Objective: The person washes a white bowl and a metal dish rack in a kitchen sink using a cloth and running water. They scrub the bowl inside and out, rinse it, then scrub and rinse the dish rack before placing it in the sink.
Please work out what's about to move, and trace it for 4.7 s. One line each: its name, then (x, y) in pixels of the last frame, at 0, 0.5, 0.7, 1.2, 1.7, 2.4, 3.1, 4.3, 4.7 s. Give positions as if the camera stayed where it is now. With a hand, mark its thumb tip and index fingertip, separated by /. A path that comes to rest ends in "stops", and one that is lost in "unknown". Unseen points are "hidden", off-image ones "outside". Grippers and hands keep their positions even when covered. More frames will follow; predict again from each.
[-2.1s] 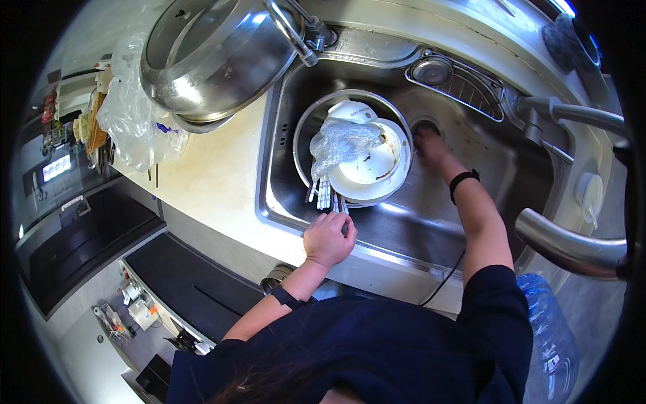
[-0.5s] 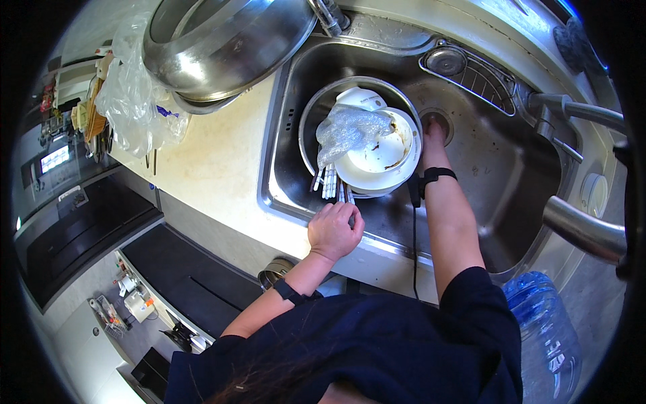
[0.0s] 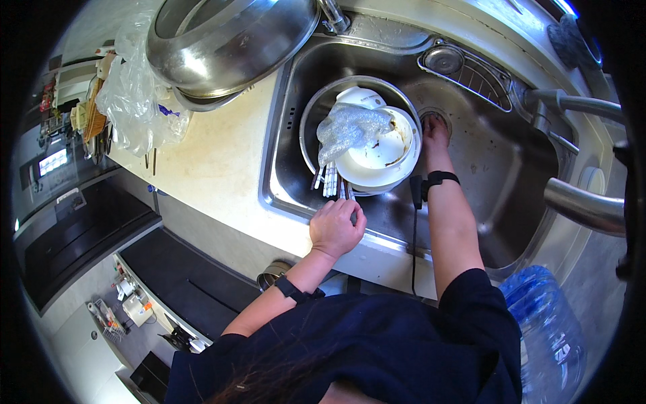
clump of brown food scraps: hidden (444, 125) (452, 134) (484, 220) hidden hidden hidden hidden hidden
right hand: (430, 116)/(436, 113) (453, 119)/(448, 117) (468, 123)/(454, 125) (506, 219)/(491, 214) (461, 333)/(464, 334) (471, 154)/(471, 152) (443, 111)/(459, 105) (424, 132)/(423, 124) (424, 132)/(422, 130)

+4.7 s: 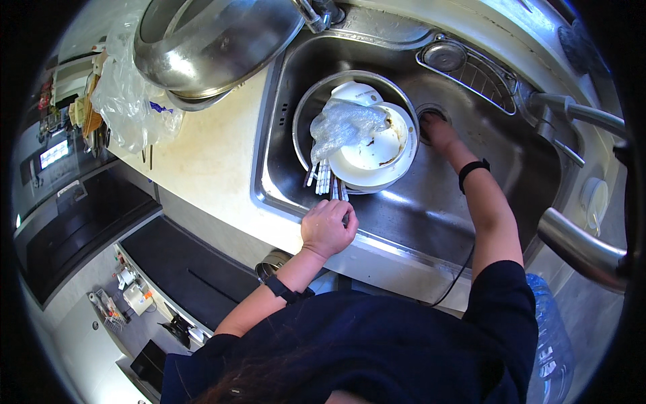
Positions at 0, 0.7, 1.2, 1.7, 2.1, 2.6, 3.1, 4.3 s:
left hand: (350, 213)/(347, 214) (351, 212)/(347, 214) (351, 213)/(348, 215) (351, 214)/(348, 215) (351, 213)/(348, 215) (351, 213)/(348, 214) (355, 210)/(351, 211) (362, 198)/(360, 190)
right hand: (424, 128)/(422, 125) (420, 129)/(423, 119) (419, 124)/(422, 124) (429, 114)/(424, 109) (430, 115)/(428, 109) (428, 109)/(431, 108) (454, 109)/(458, 107) (451, 346)/(456, 340)

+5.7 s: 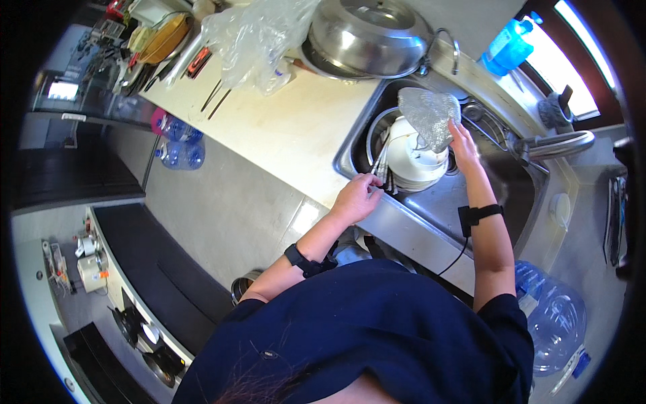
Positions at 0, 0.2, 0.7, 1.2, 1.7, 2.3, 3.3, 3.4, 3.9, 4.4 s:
silvery gray dishcloth: (430, 114) (461, 135) (495, 136) (508, 60) (519, 45) (523, 46) (515, 43) (512, 45) (464, 148) (463, 163)
white bowl: (418, 147) (418, 147) (418, 147) (418, 147) (418, 147) (418, 147) (418, 147) (418, 147) (423, 152) (442, 160)
left hand: (380, 192)/(377, 185) (399, 183)/(396, 176) (420, 183)/(416, 177) (411, 175)/(408, 169) (416, 178)/(413, 172) (414, 169)/(411, 164) (409, 170)/(407, 164) (406, 166)/(404, 158) (411, 173)/(413, 170) (442, 173)/(447, 169)
right hand: (450, 120)/(442, 119) (483, 131)/(469, 129) (513, 142)/(516, 135) (527, 64)/(526, 67) (541, 27)/(526, 33) (536, 13)/(522, 24) (536, 19)/(524, 29) (533, 24)/(522, 34) (491, 137)/(479, 132) (438, 166)/(443, 156)

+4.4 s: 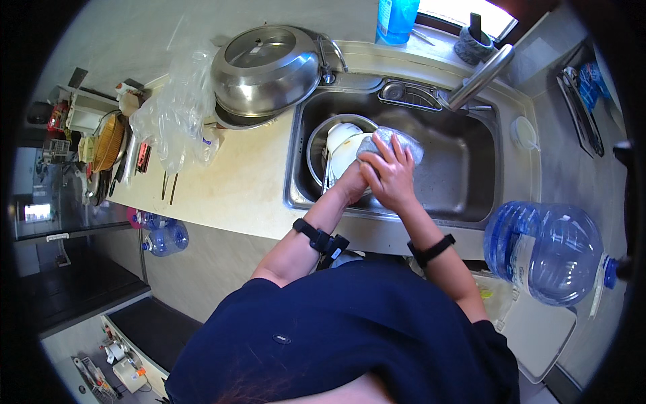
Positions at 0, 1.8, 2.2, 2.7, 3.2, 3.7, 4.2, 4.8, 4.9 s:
silvery gray dishcloth: (396, 147) (409, 167) (374, 161) (387, 161) (376, 160) (374, 156) (391, 157) (373, 158) (384, 159)
white bowl: (378, 154) (383, 160) (376, 163) (374, 169) (373, 157) (370, 161) stops
left hand: (383, 165)/(387, 158) (353, 140)/(364, 142) (357, 170)/(358, 140) (357, 172)/(359, 140) (359, 168)/(357, 138) (355, 163)/(355, 138) (363, 163)/(358, 140) (356, 163)/(355, 138) (355, 162)/(355, 139)
right hand: (373, 161)/(375, 150) (394, 150)/(387, 143) (372, 192)/(363, 178) (381, 187)/(373, 179) (374, 191)/(369, 182) (378, 188)/(369, 180) (381, 184)/(375, 174) (376, 192)/(367, 183) (379, 186)/(371, 176)

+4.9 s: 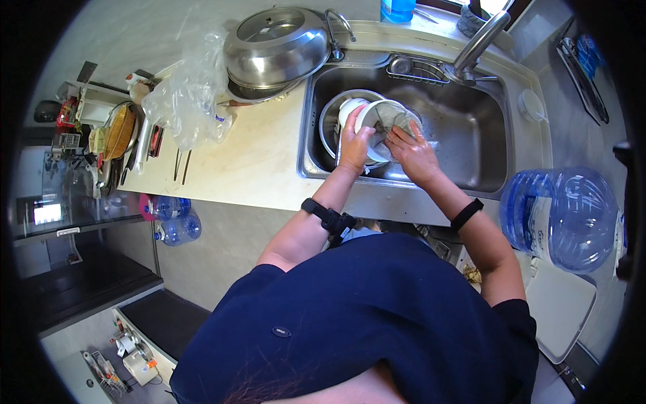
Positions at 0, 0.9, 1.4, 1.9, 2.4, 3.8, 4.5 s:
silvery gray dishcloth: (396, 126) (396, 125) (397, 132) (394, 126) (400, 119) (392, 121) (434, 112)
white bowl: (383, 129) (394, 137) (386, 126) (391, 124) (384, 122) (385, 126) (378, 126)
left hand: (368, 128)/(366, 106) (380, 129)/(377, 117) (378, 128)/(370, 110) (376, 131)/(374, 103) (373, 124)/(370, 102) (370, 130)/(367, 104) (364, 131)/(356, 108)
right hand: (393, 153)/(384, 144) (385, 165)/(383, 142) (379, 161)/(382, 151) (387, 155)/(382, 143) (383, 151)/(381, 139) (390, 153)/(382, 138) (426, 116)/(429, 105)

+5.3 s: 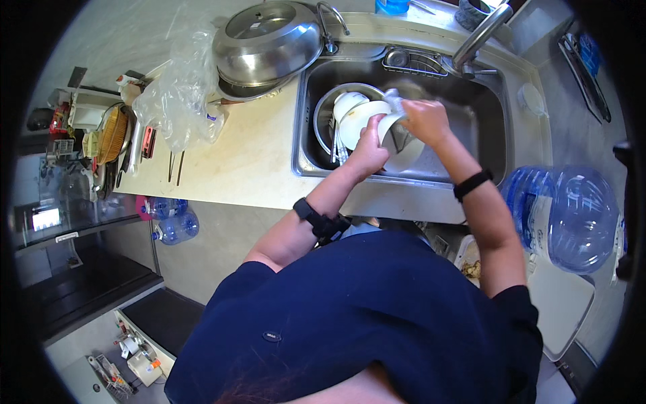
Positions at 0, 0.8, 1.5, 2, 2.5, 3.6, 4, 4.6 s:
silvery gray dishcloth: (398, 113) (392, 114) (389, 107) (384, 110) (394, 108) (444, 151) (363, 191) (360, 185)
white bowl: (399, 142) (395, 138) (386, 132) (390, 135) (394, 128) (362, 137) (351, 136) (348, 128)
left hand: (381, 150)/(382, 114) (375, 142)/(381, 108) (372, 145)/(373, 107) (377, 145)/(372, 109) (380, 143)/(372, 102) (347, 150)/(338, 126) (338, 150)/(324, 131) (332, 142)/(322, 122)
right hand: (396, 120)/(402, 114) (390, 116)/(396, 102) (387, 111)/(396, 98) (380, 121)/(396, 98) (388, 110)/(410, 98) (444, 163)/(440, 156) (362, 187)/(356, 188) (362, 185)/(360, 176)

